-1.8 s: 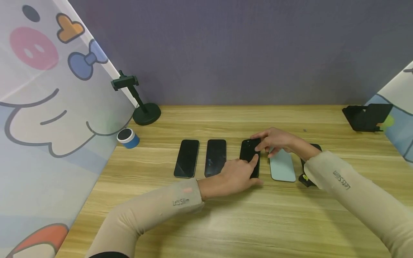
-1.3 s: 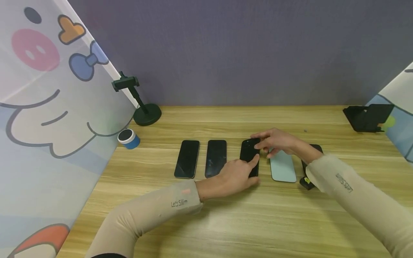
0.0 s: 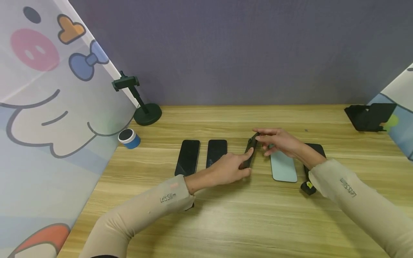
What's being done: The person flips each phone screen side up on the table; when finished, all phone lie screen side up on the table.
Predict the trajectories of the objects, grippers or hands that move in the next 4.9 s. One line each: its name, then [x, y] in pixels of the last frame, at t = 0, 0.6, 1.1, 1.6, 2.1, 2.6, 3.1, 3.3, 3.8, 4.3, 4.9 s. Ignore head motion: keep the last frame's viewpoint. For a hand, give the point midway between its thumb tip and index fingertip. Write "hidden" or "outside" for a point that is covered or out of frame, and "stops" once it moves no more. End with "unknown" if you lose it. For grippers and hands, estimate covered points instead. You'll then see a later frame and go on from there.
left hand: [254, 160] [245, 156] [243, 152] [245, 150] [245, 154] [245, 159] [244, 164] stops
right hand: [257, 133] [260, 133] [263, 140] [262, 137] [262, 137] [259, 142] [257, 147] [256, 148] stops

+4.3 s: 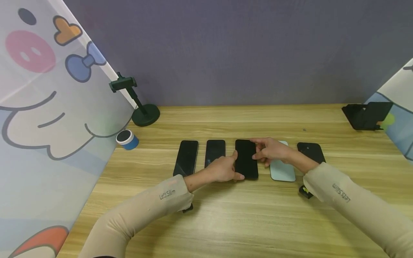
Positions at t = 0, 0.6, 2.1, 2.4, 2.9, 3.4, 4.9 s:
left hand: [241, 165] [242, 166] [242, 169] [242, 168] [258, 158] [276, 168] [279, 169]
right hand: [252, 149] [252, 149] [253, 149] [254, 149] [278, 140] [287, 142] [285, 141]

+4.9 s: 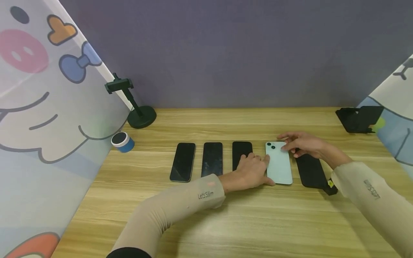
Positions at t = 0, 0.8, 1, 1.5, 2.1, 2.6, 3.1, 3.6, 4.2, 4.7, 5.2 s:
light blue smartphone: [279, 163] [278, 161] [278, 161] [278, 161] [278, 160] [277, 160] [277, 157] [276, 153] [272, 155] [274, 148] [277, 146]
left hand: [276, 171] [275, 172] [275, 173] [288, 175] [296, 174] [296, 172] [290, 168] [280, 160] [268, 154] [271, 149] [274, 149]
right hand: [282, 144] [282, 145] [282, 145] [283, 146] [282, 145] [281, 145] [282, 140] [284, 135] [288, 140] [288, 137] [290, 133]

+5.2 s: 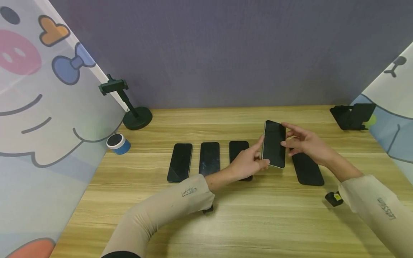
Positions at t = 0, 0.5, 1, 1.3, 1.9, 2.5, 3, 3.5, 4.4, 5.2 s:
light blue smartphone: [274, 144] [274, 148] [272, 157] [271, 159] [271, 159] [271, 160] [271, 161] [271, 161] [270, 160] [268, 158]
left hand: [270, 147] [268, 152] [267, 160] [267, 163] [267, 164] [268, 165] [268, 162] [268, 170] [268, 169] [271, 168]
right hand: [286, 132] [284, 134] [280, 145] [276, 147] [275, 148] [274, 148] [276, 149] [275, 149] [275, 149] [279, 145]

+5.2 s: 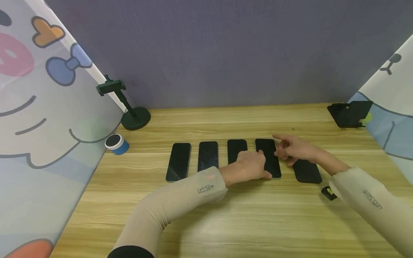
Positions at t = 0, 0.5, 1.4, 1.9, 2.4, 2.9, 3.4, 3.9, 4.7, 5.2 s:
left hand: [270, 166] [294, 160] [304, 171] [304, 172] [304, 173] [304, 172] [304, 172] [305, 172] [326, 169] [326, 167]
right hand: [277, 144] [305, 141] [307, 142] [306, 142] [306, 143] [307, 145] [308, 144] [307, 144] stops

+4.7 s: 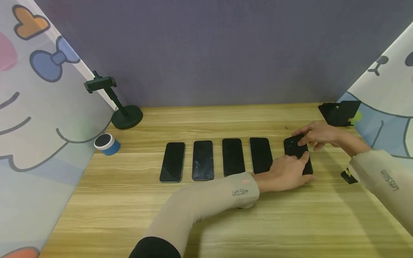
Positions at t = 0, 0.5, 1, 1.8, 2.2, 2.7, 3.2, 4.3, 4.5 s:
black smartphone: [297, 155] [297, 154] [297, 153] [294, 151] [294, 149] [295, 152] [295, 148] [299, 146] [299, 145]
left hand: [320, 167] [319, 165] [317, 164] [310, 161] [304, 158] [293, 151] [292, 147] [297, 150] [296, 149]
right hand: [299, 141] [300, 140] [299, 139] [301, 134] [300, 132] [307, 133] [308, 137] [311, 131] [310, 129]

